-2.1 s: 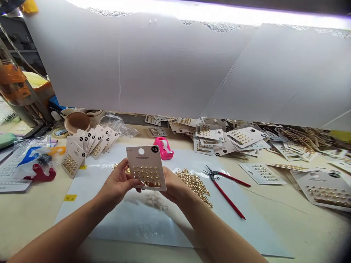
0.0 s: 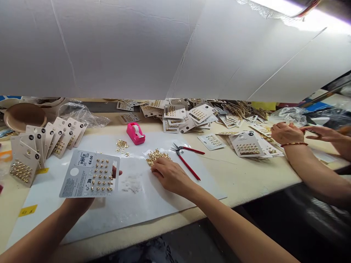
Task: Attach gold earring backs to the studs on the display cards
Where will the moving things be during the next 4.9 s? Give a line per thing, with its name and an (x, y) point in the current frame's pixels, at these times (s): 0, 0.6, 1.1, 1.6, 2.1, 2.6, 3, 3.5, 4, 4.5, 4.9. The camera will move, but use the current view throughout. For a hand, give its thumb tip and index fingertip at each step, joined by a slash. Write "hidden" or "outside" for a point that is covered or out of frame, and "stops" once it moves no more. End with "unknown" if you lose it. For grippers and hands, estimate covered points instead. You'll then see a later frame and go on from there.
earring display card with gold studs: (91, 174) (91, 174) (91, 174) (91, 174) (92, 174) (97, 176) (97, 178) (95, 179) (97, 183) (93, 175) (90, 173)
red-handled pliers: (185, 156) (186, 154) (188, 155) (174, 182) (172, 181) (169, 184) (136, 192) (132, 192) (131, 191) (166, 156) (178, 151)
left hand: (104, 169)/(112, 160) (102, 171)/(111, 167) (102, 171)/(109, 168) (101, 171)/(109, 167) (100, 173)/(107, 166) (104, 172)/(112, 171) (107, 175)/(113, 178) (103, 175)/(111, 180) (84, 179)/(107, 175) (98, 169)/(105, 169) (96, 168)/(101, 163)
right hand: (156, 170)/(154, 174) (178, 162)/(184, 150) (187, 161)/(187, 151) (177, 191)/(171, 172) (175, 191)/(169, 174) (170, 191)/(164, 172) (142, 195)/(137, 174) (140, 195)/(133, 175) (140, 194)/(130, 176) (165, 163)/(168, 148) (174, 156)/(179, 148)

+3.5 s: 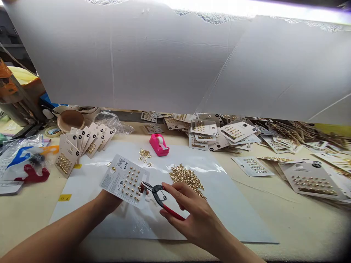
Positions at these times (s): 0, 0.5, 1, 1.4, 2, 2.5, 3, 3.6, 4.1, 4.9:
earring display card with gold studs: (125, 180) (124, 185) (122, 177) (121, 174) (123, 176) (124, 178) (126, 180) (127, 181) (126, 182) (125, 170)
red-handled pliers: (165, 199) (161, 198) (196, 171) (208, 169) (211, 175) stops
left hand: (133, 177)/(138, 184) (115, 178)/(132, 179) (127, 172)/(132, 173) (127, 170)/(130, 166) (130, 170)/(132, 170) (133, 171)/(135, 177) (125, 172)/(130, 178) (123, 172)/(131, 179) (122, 172)/(132, 180) (135, 174)/(134, 172)
right hand: (165, 207)/(160, 184) (164, 206)/(156, 185) (192, 179)/(197, 164) (203, 174)/(209, 166) (159, 176)/(156, 181) (152, 179)/(152, 179) (146, 177)/(145, 179) (144, 179)/(142, 181) (143, 180)/(141, 183) (142, 186)/(143, 181)

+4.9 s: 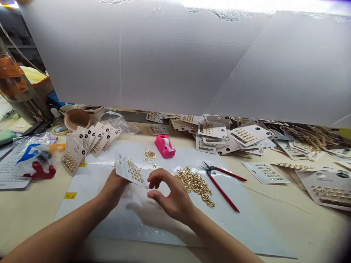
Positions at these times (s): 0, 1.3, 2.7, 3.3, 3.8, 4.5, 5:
earring display card with gold studs: (131, 171) (132, 156) (151, 168) (151, 173) (140, 179) (127, 168) (129, 171)
left hand: (140, 175)/(140, 173) (137, 173)/(132, 157) (146, 182)/(142, 163) (146, 179)/(139, 173) (153, 185)/(151, 177) (143, 174)/(143, 165) (145, 176)/(146, 168)
right hand: (147, 188)/(149, 183) (154, 164)/(149, 164) (144, 180)/(140, 180) (148, 180)/(150, 182) (151, 182)/(151, 187) (191, 182)/(186, 186) (185, 187)/(184, 191)

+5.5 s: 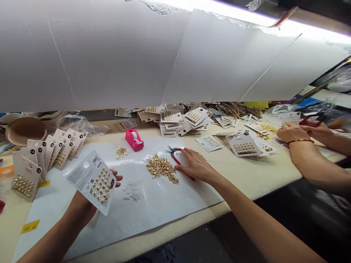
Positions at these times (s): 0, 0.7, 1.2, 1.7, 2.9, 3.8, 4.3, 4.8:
red-handled pliers: (180, 156) (180, 177) (173, 184) (172, 185) (173, 187) (173, 189) (137, 197) (133, 196)
left hand: (109, 180)/(113, 172) (114, 181)/(116, 173) (114, 183)/(116, 174) (113, 182)/(116, 174) (113, 181)/(117, 174) (109, 179)/(117, 175) (114, 185)/(118, 176) (112, 185)/(117, 178)
right hand: (176, 164)/(179, 150) (189, 184)/(177, 170) (178, 193)/(171, 177) (177, 194)/(171, 180) (179, 196)/(171, 180) (178, 197)/(171, 181) (143, 204)/(138, 183) (140, 203)/(134, 182)

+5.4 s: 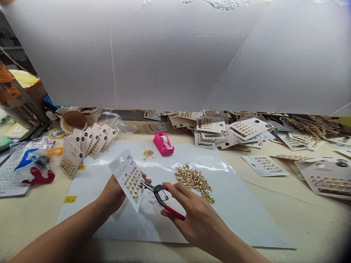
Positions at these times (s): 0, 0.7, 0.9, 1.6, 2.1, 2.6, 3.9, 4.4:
earring display card with gold studs: (128, 178) (130, 174) (127, 169) (130, 170) (130, 171) (132, 174) (134, 179) (138, 181)
red-handled pliers: (165, 199) (170, 191) (197, 167) (217, 170) stops
left hand: (141, 181)/(143, 173) (141, 176)/(144, 173) (138, 172)/(142, 171) (142, 176)/(143, 173) (142, 177)/(144, 174) (146, 183)/(151, 179) (148, 189)/(150, 182) (149, 190)/(146, 186)
right hand: (166, 207)/(162, 185) (172, 201)/(165, 181) (192, 175)/(195, 162) (178, 188)/(171, 192) (173, 190)/(170, 192) (153, 183)/(152, 185) (147, 184)/(144, 187) (145, 187)/(144, 190)

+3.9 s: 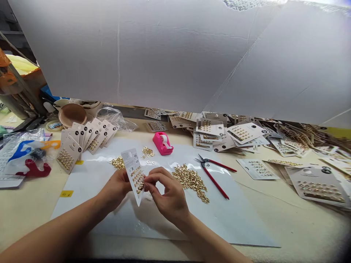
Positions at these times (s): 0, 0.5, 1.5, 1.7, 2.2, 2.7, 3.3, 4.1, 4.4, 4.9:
earring display card with gold studs: (134, 175) (137, 178) (132, 148) (132, 151) (130, 152) (131, 152) (137, 153) (154, 173) (123, 180) (120, 186)
left hand: (148, 185)/(150, 179) (148, 186)/(145, 182) (129, 162)/(123, 156) (130, 163)/(124, 161) (129, 162)/(124, 161) (132, 165)/(126, 167) (133, 166)/(130, 165) (143, 176)/(141, 173) (135, 177)/(133, 180) (128, 166)/(139, 171)
right hand: (147, 181)/(144, 183) (144, 183)/(144, 186) (151, 161)/(148, 165) (152, 160)/(150, 161) (138, 170)/(138, 172) (135, 168)/(136, 172) (150, 163)/(153, 162) (143, 181)/(145, 183) (146, 179)/(147, 183) (191, 171)/(188, 172)

